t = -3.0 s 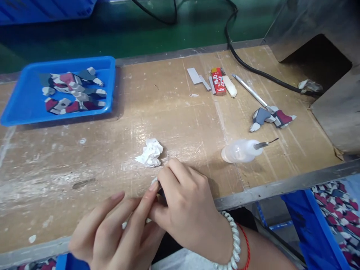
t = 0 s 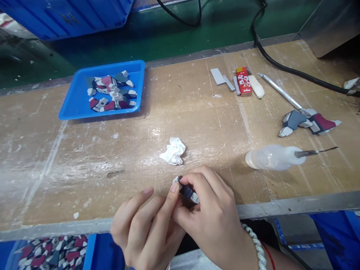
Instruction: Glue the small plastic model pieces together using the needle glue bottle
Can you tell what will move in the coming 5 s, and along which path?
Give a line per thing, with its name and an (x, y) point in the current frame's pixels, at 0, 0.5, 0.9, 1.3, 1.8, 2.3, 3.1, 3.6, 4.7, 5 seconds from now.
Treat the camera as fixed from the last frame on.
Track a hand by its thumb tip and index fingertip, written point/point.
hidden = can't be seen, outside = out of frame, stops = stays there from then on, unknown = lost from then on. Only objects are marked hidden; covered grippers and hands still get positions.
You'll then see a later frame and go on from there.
right hand: (181, 185)/(179, 189) (182, 185)/(181, 190) (181, 187)/(179, 191) (182, 186)/(180, 192) (182, 186)/(180, 189) (181, 187)/(181, 191) (182, 185)/(180, 191) (182, 187)/(178, 191) (183, 188)/(178, 191) (185, 187)/(176, 179)

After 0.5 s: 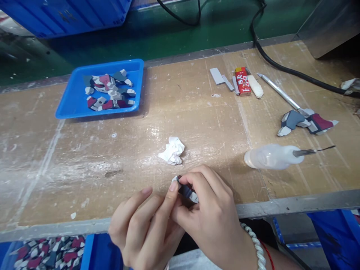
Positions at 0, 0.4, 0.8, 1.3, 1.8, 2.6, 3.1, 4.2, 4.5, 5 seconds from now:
right hand: (181, 185)/(180, 189) (180, 186)/(178, 190) (181, 186)/(179, 191) (181, 186)/(179, 189) (180, 186)/(180, 191) (180, 185)/(179, 191) (181, 187)/(177, 191) (182, 188)/(177, 191) (184, 186)/(175, 179) (187, 191)/(174, 189)

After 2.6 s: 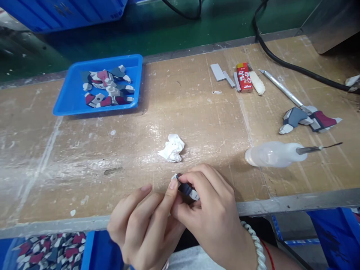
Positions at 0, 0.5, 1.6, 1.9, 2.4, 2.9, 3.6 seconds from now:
gray, white and maroon plastic model piece: (187, 189) (186, 189) (187, 190) (185, 185) (183, 187) (183, 196) (181, 245)
left hand: (177, 196)/(174, 187) (177, 195)/(174, 188) (176, 189)/(172, 182) (183, 189)/(172, 174) (169, 199)/(170, 187) (166, 204)/(169, 200) (158, 248)/(163, 238)
right hand: (180, 183)/(178, 188) (180, 184)/(177, 189) (181, 186)/(177, 189) (184, 184)/(175, 176) (187, 189)/(173, 186) (181, 200)/(178, 196) (190, 246)/(176, 234)

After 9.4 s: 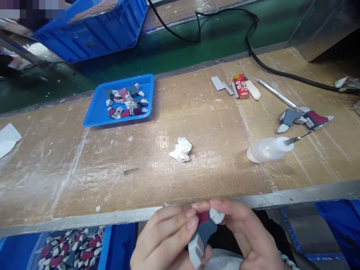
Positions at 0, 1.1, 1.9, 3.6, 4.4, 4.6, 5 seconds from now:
gray, white and maroon plastic model piece: (206, 231) (216, 221) (216, 225) (206, 228) (211, 223) stops
right hand: (206, 266)/(214, 205) (208, 231)/(212, 219) (209, 233)/(214, 225) (203, 250)/(201, 220) (211, 236)/(214, 196) (212, 231)/(215, 193) (210, 235)/(213, 197)

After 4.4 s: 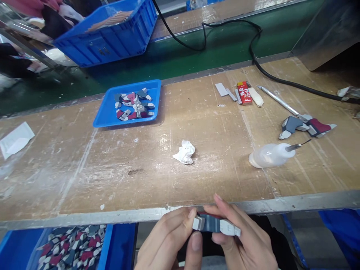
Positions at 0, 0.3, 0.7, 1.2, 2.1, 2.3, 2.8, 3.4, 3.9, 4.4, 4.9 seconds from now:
gray, white and maroon plastic model piece: (213, 224) (213, 220) (213, 223) (205, 227) (204, 226) (211, 232) (212, 234) (214, 236) (214, 235) (214, 235) (205, 228)
right hand: (212, 238)/(217, 198) (214, 233)/(218, 195) (212, 237)/(215, 199) (208, 236)/(202, 212) (198, 241)/(199, 209) (197, 232)/(197, 211) (199, 231)/(200, 212) (198, 232)/(198, 220) (200, 228)/(201, 226) (197, 230)/(201, 230) (190, 235)/(200, 226)

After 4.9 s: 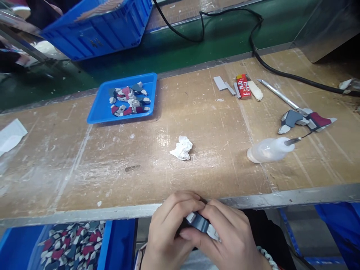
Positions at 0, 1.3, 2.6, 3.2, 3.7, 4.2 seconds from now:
gray, white and maroon plastic model piece: (201, 224) (210, 224) (213, 228) (215, 225) (217, 225) (217, 222)
left hand: (206, 225)/(204, 209) (204, 237)/(207, 227) (218, 249)/(206, 238) (222, 236)/(212, 222) unknown
right hand: (186, 231)/(197, 221) (191, 252)/(206, 214) (199, 238)/(205, 214) (206, 231)/(207, 213) (212, 230)/(207, 212) (205, 238)/(208, 209)

